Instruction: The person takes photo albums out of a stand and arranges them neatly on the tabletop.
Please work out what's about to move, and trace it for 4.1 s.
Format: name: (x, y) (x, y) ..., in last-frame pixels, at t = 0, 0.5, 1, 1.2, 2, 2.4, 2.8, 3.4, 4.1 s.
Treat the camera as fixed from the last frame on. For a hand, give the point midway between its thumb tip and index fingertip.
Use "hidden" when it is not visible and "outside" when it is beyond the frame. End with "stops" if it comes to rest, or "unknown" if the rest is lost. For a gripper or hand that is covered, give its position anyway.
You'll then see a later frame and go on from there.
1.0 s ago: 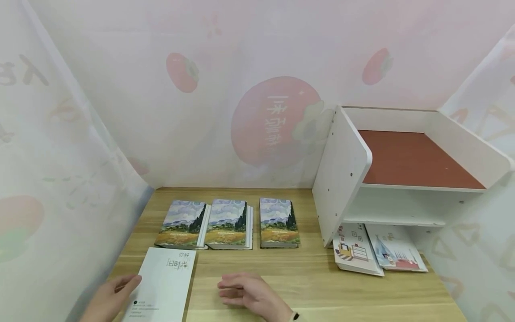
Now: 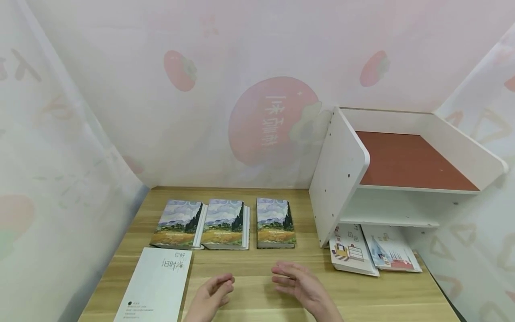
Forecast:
left hand: (224, 276) (251, 275) (269, 274) (276, 275) (306, 266) (312, 262) (319, 262) (326, 257) (328, 257)
right hand: (272, 262) (302, 264) (318, 271) (325, 271) (356, 270) (371, 268) (374, 265) (368, 266) (364, 267)

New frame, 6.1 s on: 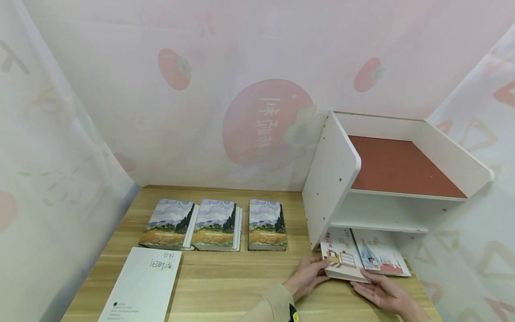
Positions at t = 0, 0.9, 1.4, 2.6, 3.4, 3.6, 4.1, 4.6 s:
photo album with armchair and dresser drawing: (342, 254) (345, 261) (345, 262) (347, 265) (347, 266) (348, 266) (347, 266) (351, 274)
left hand: (321, 259) (328, 271) (329, 273) (331, 277) (331, 278) (331, 278) (331, 280) (335, 296)
right hand: (352, 270) (359, 282) (359, 283) (361, 284) (362, 285) (362, 286) (361, 286) (361, 297)

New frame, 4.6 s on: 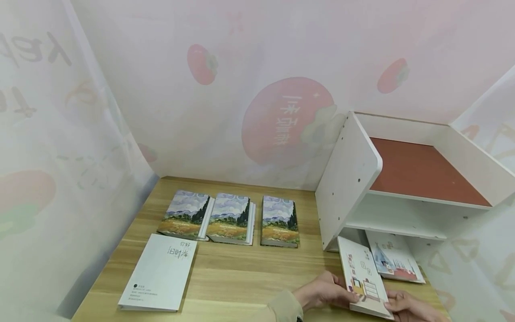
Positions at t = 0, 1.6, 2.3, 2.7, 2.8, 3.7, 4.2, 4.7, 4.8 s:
photo album with armchair and dresser drawing: (363, 276) (325, 273) (298, 270) (280, 269) (276, 268) (240, 265) (227, 269) (222, 270) (222, 270)
left hand: (347, 295) (297, 292) (268, 288) (251, 287) (247, 286) (213, 283) (200, 289) (195, 289) (194, 289)
right hand: (372, 298) (333, 294) (305, 289) (288, 287) (285, 286) (249, 282) (237, 287) (231, 289) (231, 289)

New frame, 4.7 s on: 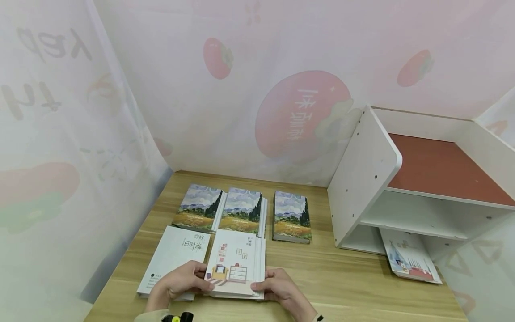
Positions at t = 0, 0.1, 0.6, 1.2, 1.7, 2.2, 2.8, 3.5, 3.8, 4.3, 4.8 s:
left hand: (209, 281) (208, 281) (202, 276) (203, 270) (202, 265) (200, 263) (196, 254) (237, 247) (268, 247) (315, 257) (340, 260)
right hand: (244, 282) (244, 282) (245, 284) (252, 278) (252, 280) (256, 279) (259, 277) (317, 268) (358, 267) (407, 263) (424, 262)

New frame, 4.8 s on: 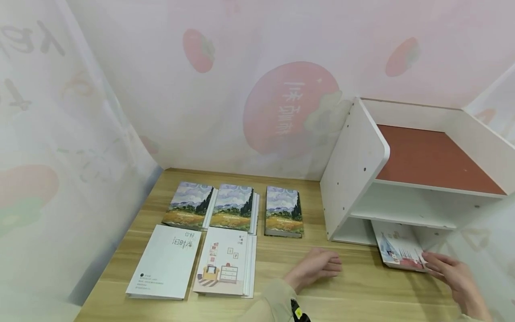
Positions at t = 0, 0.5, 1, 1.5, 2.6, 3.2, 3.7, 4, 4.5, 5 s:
photo album with blue tent and red rug drawing: (401, 246) (401, 247) (401, 246) (399, 246) (391, 246) (389, 246) (386, 246) stops
left hand: (331, 254) (344, 250) (346, 251) (348, 250) (355, 251) (361, 251) stops
right hand: (414, 253) (423, 256) (415, 258) (415, 258) (406, 263) (403, 262) stops

